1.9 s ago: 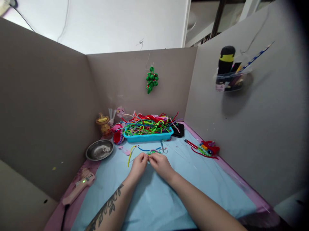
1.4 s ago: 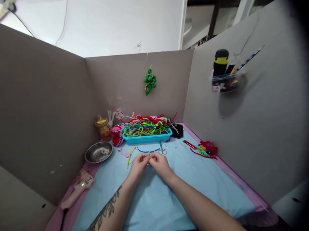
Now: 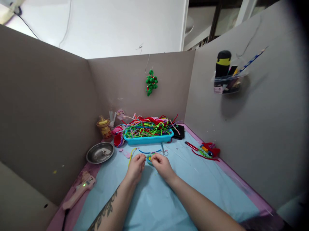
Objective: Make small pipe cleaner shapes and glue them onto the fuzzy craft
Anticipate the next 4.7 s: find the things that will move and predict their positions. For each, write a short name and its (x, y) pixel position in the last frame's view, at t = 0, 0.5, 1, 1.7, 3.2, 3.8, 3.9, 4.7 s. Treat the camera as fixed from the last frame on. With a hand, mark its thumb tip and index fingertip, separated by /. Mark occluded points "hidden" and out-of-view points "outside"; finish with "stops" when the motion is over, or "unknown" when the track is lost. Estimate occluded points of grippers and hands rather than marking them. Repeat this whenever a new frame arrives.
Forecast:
left hand: (147, 155)/(145, 159) (146, 153)/(146, 160) (148, 156)/(146, 164) (150, 155)/(149, 162) (149, 156)/(148, 161) (150, 161)/(150, 162) (149, 161)/(150, 162) (151, 162)/(153, 158)

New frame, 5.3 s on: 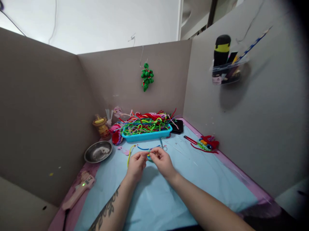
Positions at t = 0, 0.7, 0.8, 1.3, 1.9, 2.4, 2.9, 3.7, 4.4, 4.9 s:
left hand: (145, 152)/(148, 155) (146, 157)/(146, 161) (146, 156)/(147, 159) (148, 154)/(147, 160) (147, 153)/(147, 155) (148, 154)/(147, 157) stops

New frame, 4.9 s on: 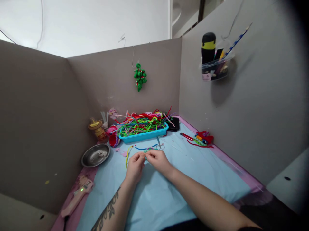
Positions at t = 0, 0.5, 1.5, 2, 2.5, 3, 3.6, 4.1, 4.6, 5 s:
small pipe cleaner piece: (145, 155) (145, 154) (145, 155) (146, 154) (145, 154) (146, 154) (145, 155) (143, 162) (150, 150) (146, 155)
left hand: (145, 154)/(145, 158) (145, 154)/(146, 157) (146, 154)/(145, 158) (146, 153)/(145, 159) (144, 152)/(144, 158) (139, 150)/(145, 153) (134, 153)/(140, 149) (137, 154)/(143, 150) (138, 153)/(144, 151) (146, 156)/(146, 153)
right hand: (147, 155)/(146, 160) (146, 155)/(144, 158) (147, 156)/(144, 156) (148, 154)/(147, 155) (148, 154)/(145, 153) (152, 148)/(154, 152) (146, 155)/(146, 158) (145, 163)/(142, 165) (149, 150)/(151, 152) (146, 154)/(149, 156)

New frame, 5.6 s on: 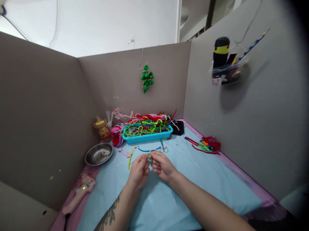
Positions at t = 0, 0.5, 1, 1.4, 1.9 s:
small pipe cleaner piece: (149, 157) (155, 160) (146, 159) (148, 157) (150, 155)
left hand: (147, 156)/(147, 159) (156, 162)/(155, 159) (134, 153)/(142, 148) (137, 153)/(146, 150) (150, 157)/(150, 154)
right hand: (152, 153)/(152, 158) (155, 150)/(152, 155) (147, 159)/(146, 161) (145, 168)/(140, 170) (151, 154)/(151, 158)

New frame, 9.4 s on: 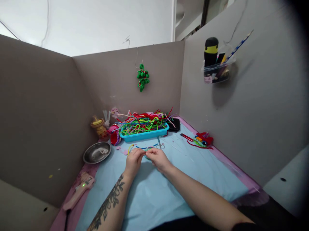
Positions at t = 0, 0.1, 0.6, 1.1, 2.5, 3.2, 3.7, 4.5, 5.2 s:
left hand: (144, 153)/(146, 154) (144, 154)/(146, 154) (144, 154)/(147, 155) (145, 154)/(148, 154) (144, 154)/(147, 155) (144, 155)/(148, 155) (145, 150)/(145, 153) (138, 147)/(137, 148) unknown
right hand: (146, 153)/(146, 156) (146, 153)/(146, 156) (148, 155)/(150, 156) (149, 155)/(151, 155) (147, 155)/(149, 155) (149, 155)/(149, 156) (148, 153)/(148, 156) (150, 150)/(148, 155) (144, 157)/(139, 158)

